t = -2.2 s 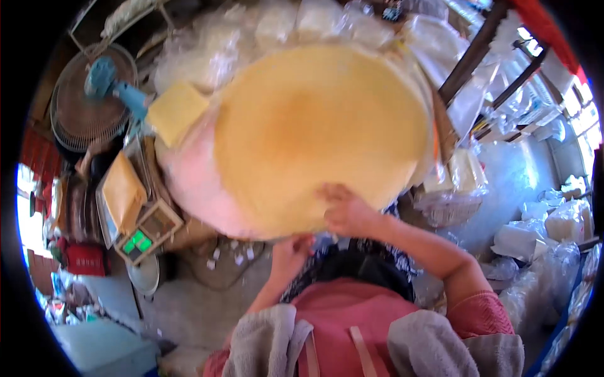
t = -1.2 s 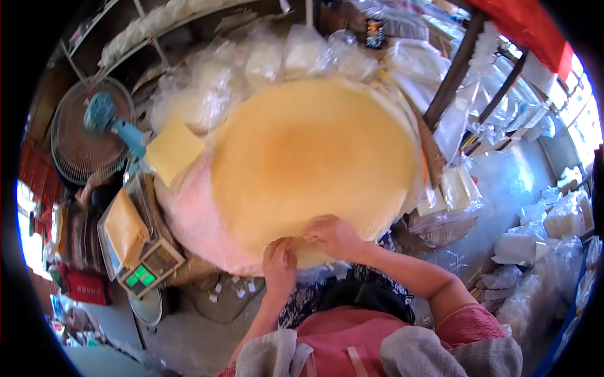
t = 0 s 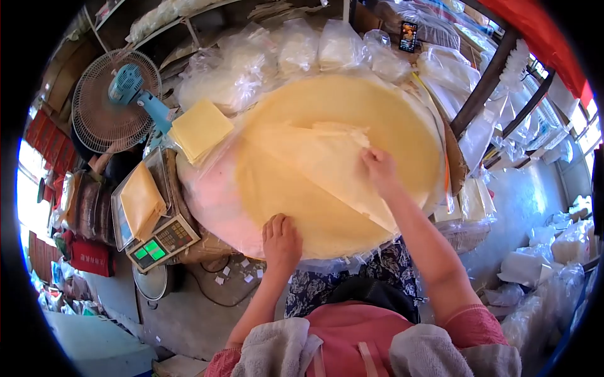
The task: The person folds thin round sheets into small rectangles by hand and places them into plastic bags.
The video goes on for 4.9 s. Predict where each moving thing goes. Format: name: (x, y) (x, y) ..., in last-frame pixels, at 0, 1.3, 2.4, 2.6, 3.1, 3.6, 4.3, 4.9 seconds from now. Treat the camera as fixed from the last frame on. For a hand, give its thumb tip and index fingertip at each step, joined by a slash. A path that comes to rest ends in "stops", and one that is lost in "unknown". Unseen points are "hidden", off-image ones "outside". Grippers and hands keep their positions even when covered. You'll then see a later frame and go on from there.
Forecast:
thin round yellow sheet: (335, 151) (332, 144) (349, 143) (351, 130) (349, 116) (356, 153) (356, 148) (356, 157)
left hand: (295, 231)/(290, 220) (234, 157)/(228, 150) (291, 163)/(273, 149) (302, 162)/(279, 146) (289, 165)/(284, 155) (267, 168)/(267, 176) (332, 166)/(325, 145) (330, 185)/(311, 163)
right hand: (361, 151)/(359, 160) (358, 172)/(362, 180) (351, 168)/(353, 170) (358, 104)/(368, 105) (354, 172)/(344, 163) (387, 238)/(379, 228) (407, 220)/(407, 219) (404, 193)/(408, 189)

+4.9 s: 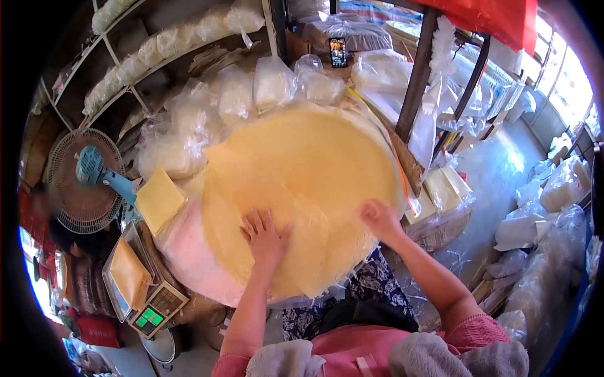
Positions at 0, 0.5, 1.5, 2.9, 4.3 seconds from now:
thin round yellow sheet: (304, 193) (300, 193) (302, 198) (282, 199) (293, 206)
left hand: (287, 226)/(265, 210) (289, 226)/(268, 209) (294, 234)/(281, 215) (278, 236)/(278, 221) (284, 290)/(294, 265)
right hand: (358, 214)/(362, 209) (358, 189)/(373, 184) (365, 216)/(367, 205) (318, 238)/(315, 213) (351, 239)/(327, 229)

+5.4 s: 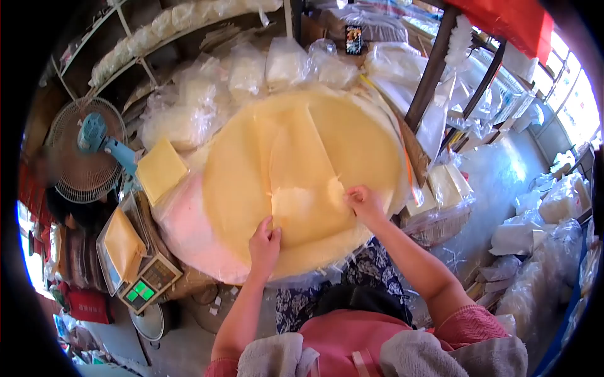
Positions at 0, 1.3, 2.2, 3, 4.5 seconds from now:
thin round yellow sheet: (300, 179) (297, 185) (297, 176) (305, 196) (305, 197)
left hand: (278, 229)/(271, 219) (305, 232)/(295, 209) (286, 205)/(283, 193) (255, 168)/(263, 160) (272, 227)/(281, 216)
right hand: (344, 198)/(348, 193) (336, 210)/(343, 215) (320, 205)/(318, 190) (328, 148)/(318, 144) (301, 199)/(295, 182)

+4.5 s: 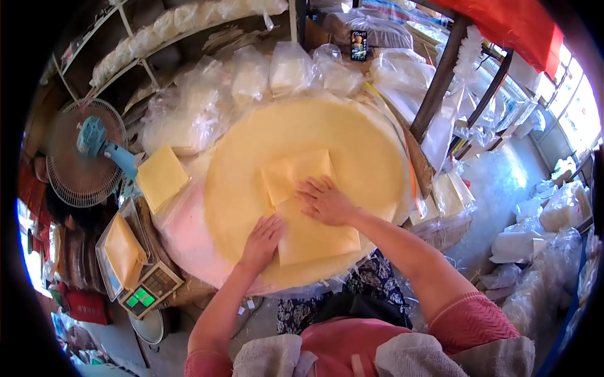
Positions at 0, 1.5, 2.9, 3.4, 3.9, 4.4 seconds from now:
thin round yellow sheet: (310, 209) (302, 208) (227, 227) (119, 250) stops
left hand: (275, 239)/(284, 229) (291, 203)/(278, 184) (231, 266)/(209, 246) (115, 269)/(101, 257) (118, 275)/(102, 266) (232, 279)/(227, 265)
right hand: (305, 211)/(299, 194) (313, 201)/(314, 177) (231, 220)/(231, 209) (320, 218)/(317, 209) (339, 228)/(335, 218) (323, 269)/(319, 262)

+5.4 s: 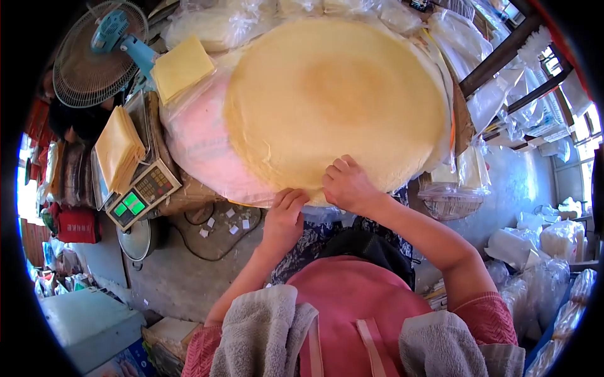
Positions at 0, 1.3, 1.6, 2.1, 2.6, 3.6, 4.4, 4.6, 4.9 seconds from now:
thin round yellow sheet: (335, 108) (346, 63) outside (344, 100) (348, 94) (349, 114) (334, 110) (334, 115) (331, 115)
left hand: (296, 210)/(306, 199) (348, 143)/(344, 117) (347, 139)/(341, 115) (253, 116)/(253, 124) (324, 90)/(316, 65) (334, 135)/(325, 107) (329, 139)/(327, 116) (328, 135)/(327, 115) (331, 134)/(328, 114)
right hand: (328, 189)/(331, 185) (380, 12)/(393, 15) outside (379, 188)/(368, 172) (415, 159)/(409, 162) (412, 124)/(417, 130) (345, 131)/(346, 106) (360, 103)/(372, 78) (351, 105)/(363, 86)

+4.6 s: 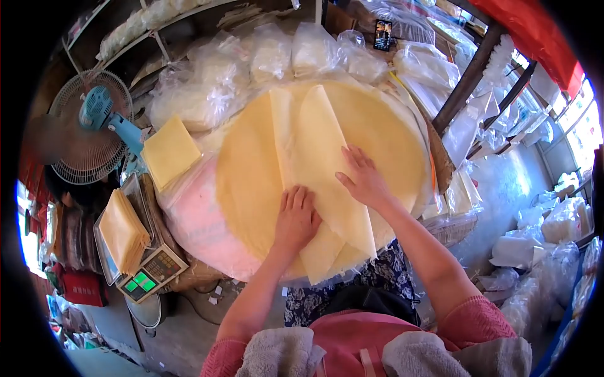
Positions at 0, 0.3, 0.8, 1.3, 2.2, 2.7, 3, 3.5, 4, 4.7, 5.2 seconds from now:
thin round yellow sheet: (319, 179) (318, 178) (321, 175) (325, 181) (328, 173) (328, 168) (327, 167) (327, 168) (324, 170) (328, 181) (327, 185)
left hand: (316, 212)/(312, 193) (318, 210)/(312, 192) (311, 220)/(310, 201) (298, 247)/(302, 232) (330, 226)/(318, 200) (333, 226)/(318, 201) (332, 229)/(317, 203) (331, 216)/(319, 194) (287, 130)/(283, 129) (289, 167)/(297, 146) (317, 186)/(308, 164)
right hand: (340, 175)/(347, 148) (332, 176)/(341, 154) (357, 227)/(349, 207) (372, 225)/(371, 219) (345, 222)/(344, 196) (345, 221)/(343, 197) (343, 223)/(341, 200) (340, 219)/(338, 195) (349, 125)/(351, 130) (360, 144)/(345, 132) (322, 185)/(313, 165)

